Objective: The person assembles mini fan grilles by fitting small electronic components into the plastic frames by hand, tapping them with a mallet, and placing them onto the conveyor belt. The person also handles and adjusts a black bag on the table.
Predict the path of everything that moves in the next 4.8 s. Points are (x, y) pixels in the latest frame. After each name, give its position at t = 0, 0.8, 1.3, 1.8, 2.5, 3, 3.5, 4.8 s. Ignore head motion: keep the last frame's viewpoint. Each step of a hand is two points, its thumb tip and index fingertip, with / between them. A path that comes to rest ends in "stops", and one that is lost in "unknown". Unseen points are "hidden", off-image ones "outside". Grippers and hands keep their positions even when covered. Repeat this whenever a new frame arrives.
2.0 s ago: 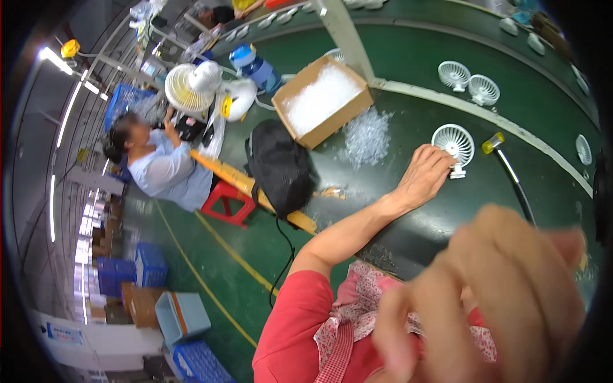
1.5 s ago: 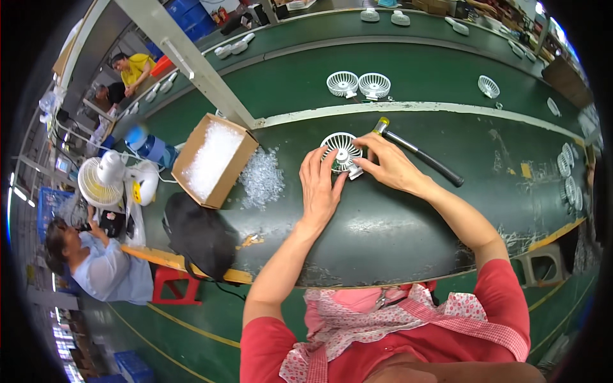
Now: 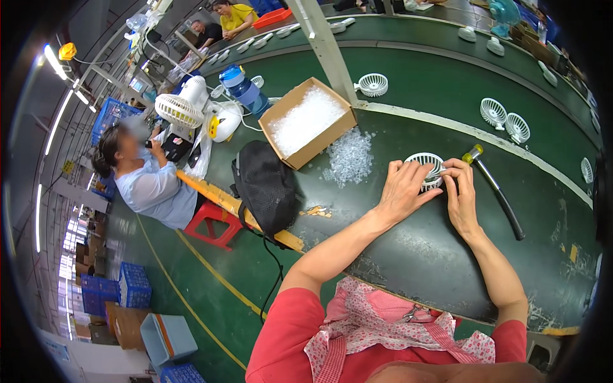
white fan grille with circuit board: (424, 172) (421, 158) (425, 161) (413, 161) (410, 169) (419, 165) (424, 166) (441, 190)
left hand: (436, 192)/(432, 167) (422, 183)/(421, 177) (421, 182)/(418, 177) (421, 184)/(425, 168) (421, 185)/(422, 174) (423, 182)/(424, 175) (420, 186)/(422, 181) (435, 208)/(443, 183)
right hand: (445, 178)/(445, 173) (437, 178)/(442, 173) (449, 165)/(448, 164) (436, 179)/(435, 167) (433, 187)/(440, 175) (444, 174)/(450, 165) (432, 191)/(434, 183) (489, 184)/(491, 171)

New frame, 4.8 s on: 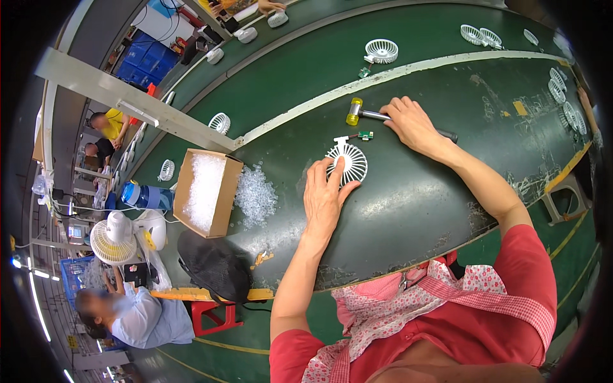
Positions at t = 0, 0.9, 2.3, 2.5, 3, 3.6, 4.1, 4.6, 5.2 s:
white fan grille with circuit board: (346, 165) (321, 181) (345, 173) (350, 179) (336, 183) (337, 177) (406, 47) (480, 41) (480, 41)
white fan grille with circuit board: (219, 124) (219, 124) (219, 124) (219, 124) (219, 124) (219, 124) (219, 124) (342, 56) (299, 162)
left hand: (353, 183)/(342, 159) (263, 164)/(257, 156) (320, 166)/(321, 158) (323, 170)/(323, 164) (313, 165)/(316, 160) (309, 162)/(315, 155) (304, 159)/(317, 153) (310, 156)/(323, 151) (331, 168)/(330, 151)
right hand: (388, 123)/(383, 110) (348, 141)/(339, 136) (340, 158)/(338, 153) (340, 164)/(336, 160) (340, 161)/(340, 154) (339, 156)/(341, 150) (388, 81)/(383, 71) (335, 78)/(345, 66) (341, 167)/(316, 143)

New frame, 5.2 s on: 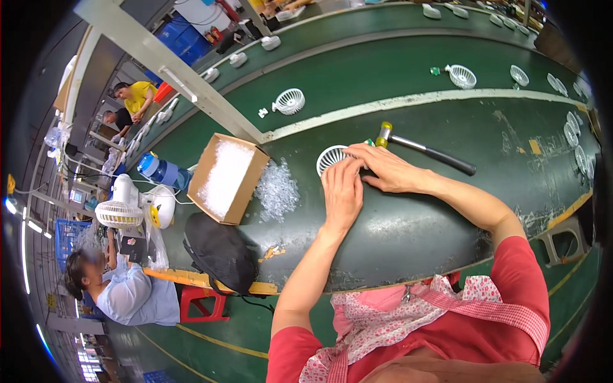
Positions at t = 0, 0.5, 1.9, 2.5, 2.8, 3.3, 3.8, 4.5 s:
white fan grille with circuit board: (335, 163) (337, 172) (370, 189) (374, 184) (374, 183) (375, 181) (380, 186) (374, 185)
yellow-headed mallet with black grip: (426, 150) (426, 150) (426, 150) (426, 150) (426, 150) (428, 132) (435, 136) (435, 136)
left hand: (356, 177)/(359, 160) (357, 181)/(358, 173) (357, 182)/(353, 174) (378, 199)/(372, 181) (378, 200)/(372, 182) (380, 198)/(375, 180) (382, 195)/(376, 181) (295, 179)/(293, 178)
right hand: (365, 178)/(347, 150) (369, 177)/(363, 164) (368, 176)/(372, 171) (381, 162)/(380, 159) (389, 161)/(385, 150) (421, 138)/(411, 117) (393, 160)/(386, 150) (381, 160)/(381, 157)

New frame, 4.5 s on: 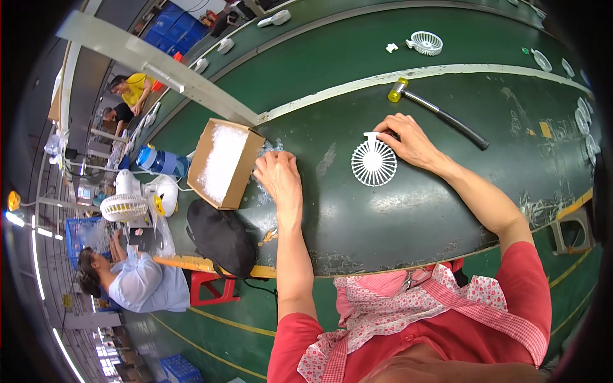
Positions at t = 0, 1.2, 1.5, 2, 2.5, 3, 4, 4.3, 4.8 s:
white fan grille with circuit board: (374, 163) (364, 181) (362, 181) (364, 179) (373, 110) (343, 103) stops
left hand: (292, 159)/(290, 158) (348, 156)/(348, 148) (345, 152)/(348, 147) (347, 152)/(349, 148) (337, 147)/(341, 139) (388, 223)/(413, 200) unknown
right hand: (380, 138)/(380, 134) (368, 152)/(366, 146) (367, 153)/(367, 146) (369, 149)/(372, 144) (390, 103)/(386, 94) (364, 261)/(340, 243) (382, 279)/(354, 268) (390, 283)/(357, 267) (387, 279)/(358, 268)

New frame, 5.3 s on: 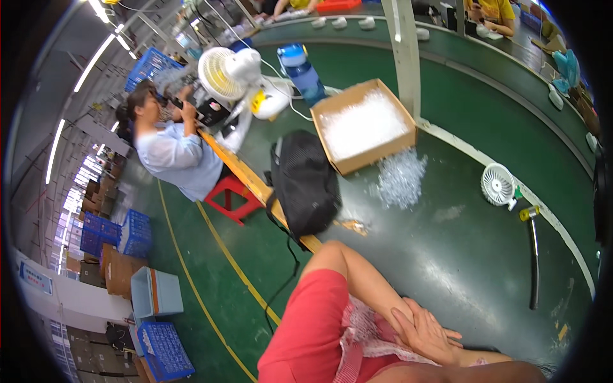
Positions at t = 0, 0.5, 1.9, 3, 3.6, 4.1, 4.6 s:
right hand: (399, 336)/(393, 313) (400, 338)/(397, 309) (394, 331)/(386, 309) (460, 252)/(468, 235) unknown

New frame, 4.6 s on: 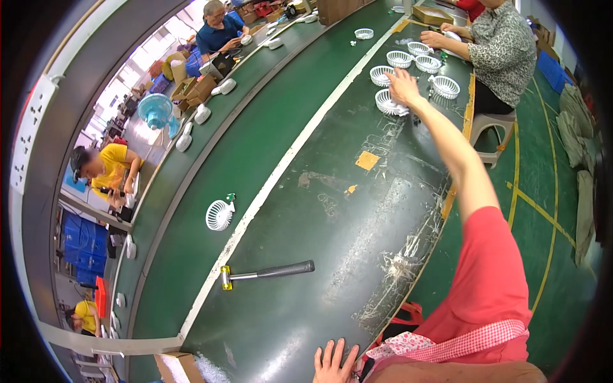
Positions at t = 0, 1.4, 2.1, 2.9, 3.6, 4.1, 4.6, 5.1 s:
white fan grille with circuit board: (391, 101) (280, 219) (249, 320) (230, 338) (223, 343) (219, 341) (223, 331) (224, 326)
white fan grille with circuit board: (384, 76) (318, 170) stops
left hand: (326, 361)/(325, 341) (351, 364)/(342, 340) (266, 337)/(233, 329) (244, 342)/(236, 339) (242, 343)/(235, 342) (244, 349)/(239, 353) (233, 349)/(221, 331) (233, 343)/(223, 330)
right hand: (389, 86)/(384, 72) (305, 211)/(304, 192) (264, 345)/(254, 343) (245, 333)/(233, 327) (245, 343)/(241, 337) (246, 353)/(244, 346) (252, 342)/(244, 337) (249, 341)/(236, 339)

